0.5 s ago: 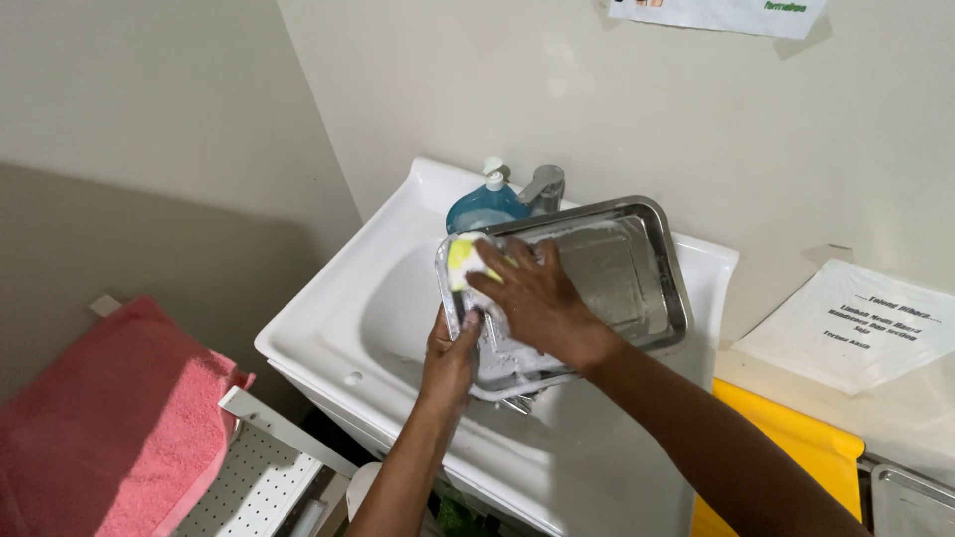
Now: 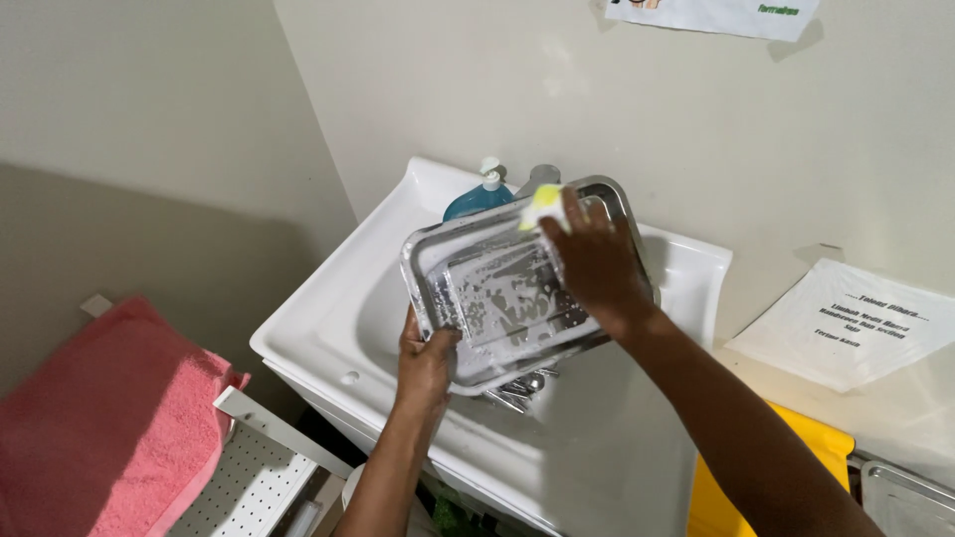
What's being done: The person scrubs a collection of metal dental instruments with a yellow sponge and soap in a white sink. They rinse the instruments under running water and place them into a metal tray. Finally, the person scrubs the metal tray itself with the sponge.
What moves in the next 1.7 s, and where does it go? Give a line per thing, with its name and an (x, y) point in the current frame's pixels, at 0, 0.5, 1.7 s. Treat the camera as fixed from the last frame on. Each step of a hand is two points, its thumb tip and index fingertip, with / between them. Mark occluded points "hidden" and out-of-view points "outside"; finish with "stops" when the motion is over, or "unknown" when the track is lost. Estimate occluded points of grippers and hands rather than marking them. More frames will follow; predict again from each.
rectangular metal tray: (525, 286) (514, 312) (569, 347)
soapy yellow sponge: (546, 209) (615, 266) (478, 295)
left hand: (457, 334)/(438, 283) (429, 359)/(401, 310) (447, 316)/(471, 320)
right hand: (573, 241)/(549, 224) (630, 311)/(620, 278) (482, 315)/(468, 289)

